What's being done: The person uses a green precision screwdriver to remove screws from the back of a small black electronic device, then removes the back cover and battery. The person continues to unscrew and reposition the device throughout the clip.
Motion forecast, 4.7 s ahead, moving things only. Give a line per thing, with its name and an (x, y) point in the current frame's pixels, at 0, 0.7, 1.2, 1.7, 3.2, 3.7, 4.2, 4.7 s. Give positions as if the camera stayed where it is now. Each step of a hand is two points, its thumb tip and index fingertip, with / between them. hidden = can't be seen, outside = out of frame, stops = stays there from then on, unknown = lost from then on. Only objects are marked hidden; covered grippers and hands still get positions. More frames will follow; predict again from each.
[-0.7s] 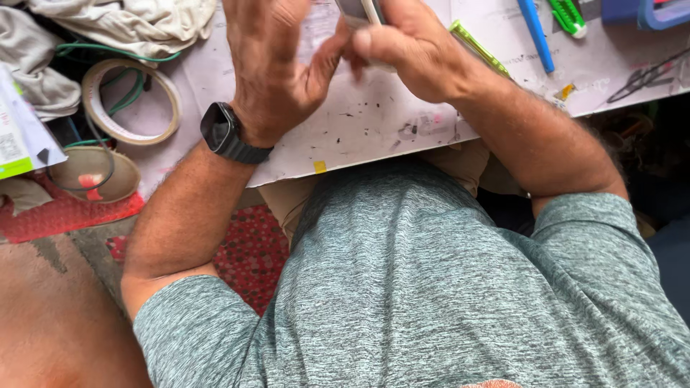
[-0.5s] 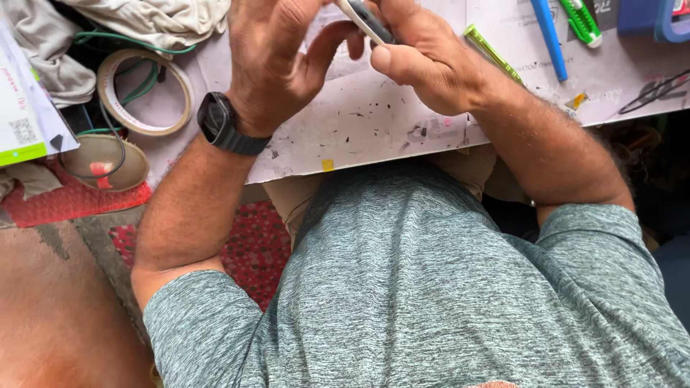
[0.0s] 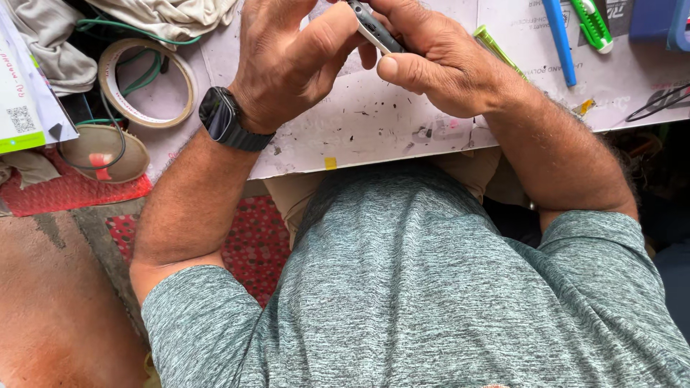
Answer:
small black and white mobile phone: (376, 30) (372, 47) (373, 39) (391, 51) (369, 11) (363, 12) (383, 42) (387, 34)
left hand: (357, 32)/(355, 19) (352, 39)/(340, 41) (364, 44)/(360, 24) (342, 44)/(366, 18) (352, 33)/outside (365, 42)/outside (391, 74)/(377, 11) (390, 65)/(382, 4)
right hand: (384, 71)/(357, 3) (378, 78)/(354, 16) (382, 68)/(350, 17) (391, 28)/(386, 71) (372, 70)/outside (400, 40)/outside (385, 89)/(349, 7) (369, 86)/outside

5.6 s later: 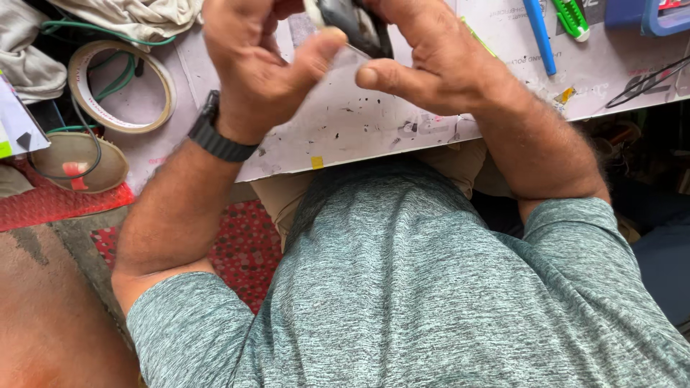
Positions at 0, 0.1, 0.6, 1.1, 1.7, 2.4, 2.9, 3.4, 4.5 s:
small black and white mobile phone: (354, 24) (336, 11) (332, 21) (334, 28) (349, 57) (340, 59) (332, 59) (332, 63) (326, 64)
left hand: (338, 37)/outside (310, 23)/outside (281, 9)/outside (291, 17)/outside (334, 59)/(305, 33) (339, 66)/(304, 49) (335, 65)/(303, 56) (340, 69)/(306, 57) (333, 69)/(298, 64)
right hand: (363, 82)/outside (350, 64)/outside (338, 77)/outside (340, 74)/outside (364, 65)/(315, 10) (358, 76)/(318, 29) (353, 77)/(317, 33) (345, 76)/(315, 34) (343, 69)/(311, 43)

